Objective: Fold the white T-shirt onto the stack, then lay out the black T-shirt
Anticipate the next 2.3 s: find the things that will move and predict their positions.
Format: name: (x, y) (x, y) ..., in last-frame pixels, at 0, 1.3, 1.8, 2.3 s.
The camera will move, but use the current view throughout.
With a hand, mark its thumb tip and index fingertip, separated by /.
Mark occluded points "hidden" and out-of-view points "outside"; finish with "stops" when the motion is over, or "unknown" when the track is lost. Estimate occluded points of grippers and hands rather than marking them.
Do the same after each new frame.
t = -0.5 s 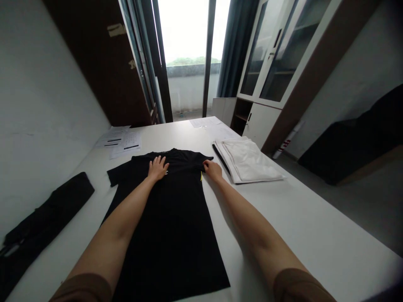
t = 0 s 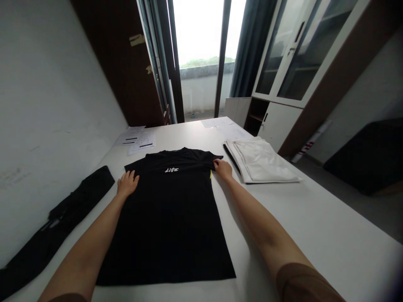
left hand: (138, 176)/(134, 171) (231, 283)/(239, 248) (171, 196)/(173, 185) (167, 196)/(166, 184)
right hand: (215, 163)/(214, 162) (213, 162)/(213, 160) (189, 172)/(188, 167) (177, 193)/(173, 184)

